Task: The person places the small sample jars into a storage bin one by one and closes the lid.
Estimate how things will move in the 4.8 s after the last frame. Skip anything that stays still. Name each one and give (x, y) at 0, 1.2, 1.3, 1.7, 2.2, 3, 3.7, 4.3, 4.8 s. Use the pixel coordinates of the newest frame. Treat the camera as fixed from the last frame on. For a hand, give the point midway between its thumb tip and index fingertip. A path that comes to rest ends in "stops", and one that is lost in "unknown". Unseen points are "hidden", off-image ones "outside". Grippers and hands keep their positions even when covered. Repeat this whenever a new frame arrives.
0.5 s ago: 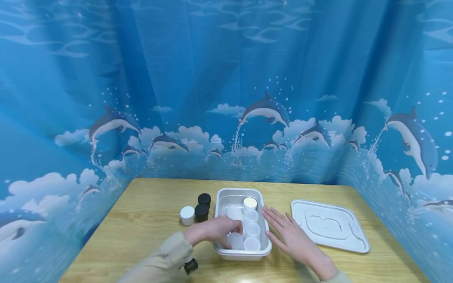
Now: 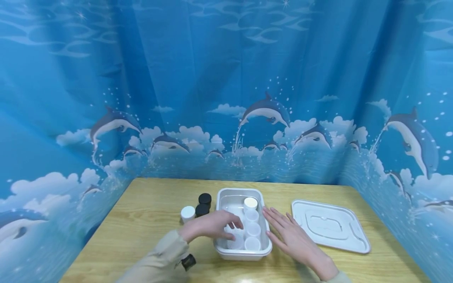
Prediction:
small white jar: (188, 214) (188, 214) (188, 214) (188, 215) (186, 212) (203, 200) (226, 205) (236, 216) (237, 221)
left hand: (238, 236) (193, 193) (190, 195) (188, 210) (188, 212) (204, 198) (228, 206) (237, 219) (238, 224)

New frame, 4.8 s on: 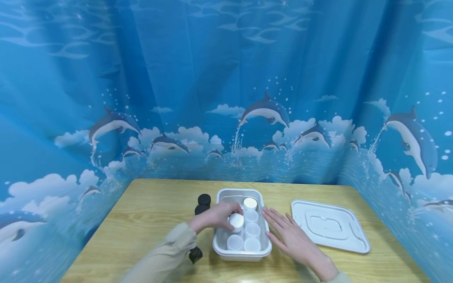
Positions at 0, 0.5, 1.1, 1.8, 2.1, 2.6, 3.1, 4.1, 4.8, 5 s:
small black jar: (200, 210) (200, 210) (200, 210) (200, 210) (200, 210) (201, 214) (201, 212) (213, 193) (231, 198) (232, 200)
left hand: (238, 225) (237, 229) (235, 226) (207, 189) (200, 195) (201, 208) (202, 211) (214, 191) (233, 197) (235, 201)

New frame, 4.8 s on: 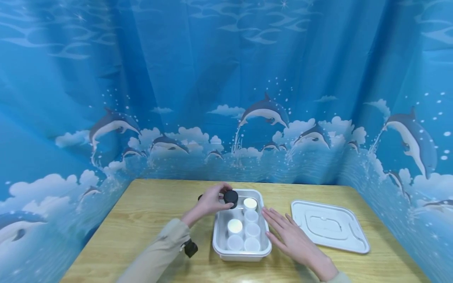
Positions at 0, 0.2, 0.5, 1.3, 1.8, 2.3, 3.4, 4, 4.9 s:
small black jar: (231, 198) (232, 201) (232, 202) (234, 213) stops
small black jar: (200, 197) (200, 197) (200, 197) (200, 197) (200, 197) (200, 197) (203, 201) (205, 191) (228, 188)
left hand: (233, 198) (235, 201) (236, 205) (237, 216) (236, 201) (222, 184) (204, 200) (206, 190) (229, 188)

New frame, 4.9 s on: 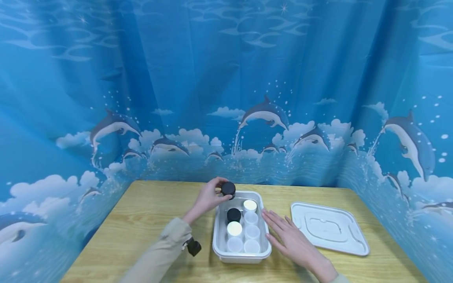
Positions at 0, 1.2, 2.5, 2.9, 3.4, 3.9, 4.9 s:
small black jar: (228, 189) (233, 200) (234, 204) stops
left hand: (229, 190) (234, 201) (232, 205) (232, 206) (232, 199) (230, 197) (280, 206)

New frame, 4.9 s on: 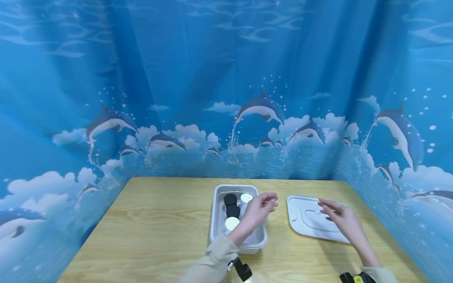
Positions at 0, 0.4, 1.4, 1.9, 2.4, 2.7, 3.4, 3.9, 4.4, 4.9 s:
white plastic bin lid: (320, 219) (320, 219) (323, 220) (332, 215) (326, 203) (312, 197) (272, 188) (256, 186) (254, 184) (249, 183)
left hand: (276, 199) (297, 210) (294, 225) (302, 220) (294, 208) (279, 202) (236, 191) (219, 188) (216, 187) (222, 190)
right hand: (320, 203) (343, 210) unknown

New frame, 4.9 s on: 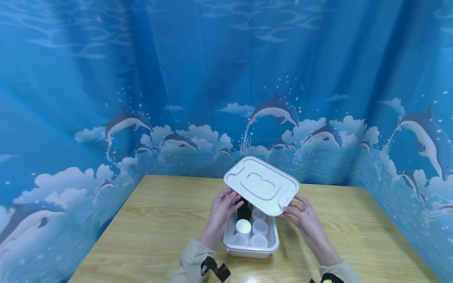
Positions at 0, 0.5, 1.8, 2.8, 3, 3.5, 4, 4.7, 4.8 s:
white plastic bin lid: (261, 186) (258, 186) (262, 204) (255, 191) (255, 188) (254, 183) (255, 191) stops
left hand: (233, 191) (237, 194) (234, 199) (227, 186) stops
right hand: (290, 201) (278, 209) (292, 193) (281, 190) (281, 188) (283, 189) (284, 194) (283, 192) (283, 188)

